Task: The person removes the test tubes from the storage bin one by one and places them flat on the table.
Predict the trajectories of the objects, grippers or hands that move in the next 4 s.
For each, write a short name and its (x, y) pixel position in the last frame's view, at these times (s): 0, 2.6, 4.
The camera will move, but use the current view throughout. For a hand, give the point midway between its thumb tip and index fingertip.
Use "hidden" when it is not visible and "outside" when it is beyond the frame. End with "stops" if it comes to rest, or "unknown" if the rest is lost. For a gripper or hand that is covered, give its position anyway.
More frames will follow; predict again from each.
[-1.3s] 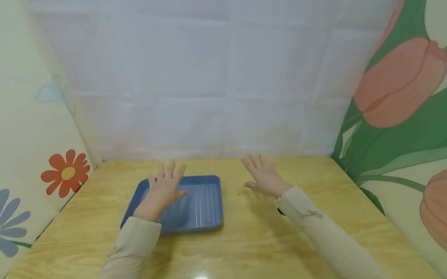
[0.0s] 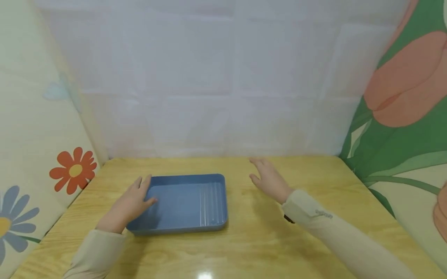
left hand: (146, 188) (128, 204) (127, 205)
right hand: (242, 168) (204, 195) (205, 197)

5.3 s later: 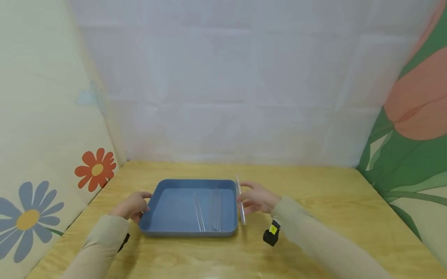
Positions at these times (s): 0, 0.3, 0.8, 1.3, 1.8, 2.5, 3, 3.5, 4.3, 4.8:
thin clear test tube: (241, 201) (246, 200) (255, 198) (266, 197) (273, 198) (285, 199) (292, 200) (305, 201) (313, 201) (320, 200)
right hand: (230, 191) (237, 190) (245, 189) (256, 188) (264, 189) (275, 188) (281, 190) (294, 191) (302, 191) (309, 191)

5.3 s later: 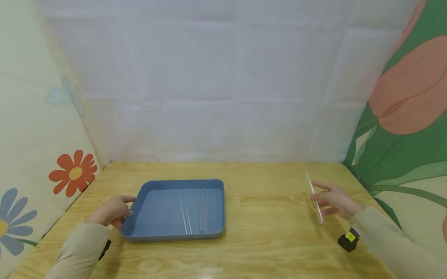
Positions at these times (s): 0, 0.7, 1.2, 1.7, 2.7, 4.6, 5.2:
thin clear test tube: (315, 198) (322, 198) (324, 200) (325, 202) (328, 205) stops
right hand: (305, 190) (312, 191) (315, 193) (316, 194) (316, 197) (308, 188) (292, 184)

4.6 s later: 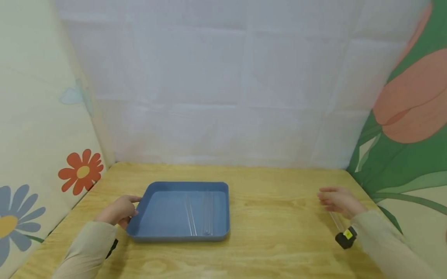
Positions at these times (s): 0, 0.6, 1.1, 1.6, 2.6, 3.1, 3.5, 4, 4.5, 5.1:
right hand: (312, 193) (296, 188) (285, 185) (275, 181) (253, 177) (241, 177) (236, 177) (225, 180) (212, 186) (204, 192)

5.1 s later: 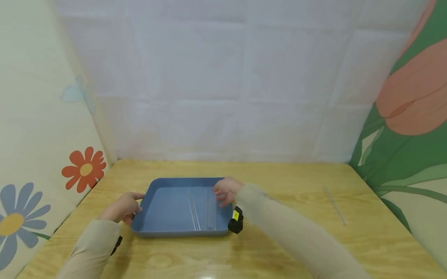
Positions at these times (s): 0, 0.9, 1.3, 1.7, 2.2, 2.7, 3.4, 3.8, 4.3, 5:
wide clear test tube: (214, 208) (215, 209) (217, 209) (217, 209) (216, 203) (228, 199) (239, 198) (244, 197) (250, 195) (261, 194)
right hand: (207, 189) (205, 205) (206, 208) (205, 208) (204, 200) (219, 200) (228, 194) (231, 192) (237, 188) (249, 186)

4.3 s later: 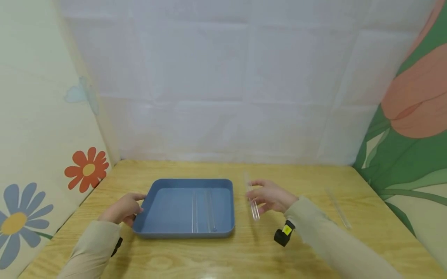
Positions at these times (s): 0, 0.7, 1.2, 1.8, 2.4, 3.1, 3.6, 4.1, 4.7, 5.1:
wide clear test tube: (252, 198) (263, 197) (271, 197) (284, 197) (297, 198) (309, 202) (318, 205) (325, 211) (332, 212) (333, 211)
right hand: (239, 190) (252, 188) (259, 188) (273, 188) (286, 190) (298, 194) (308, 197) (315, 202) (321, 205) (322, 205)

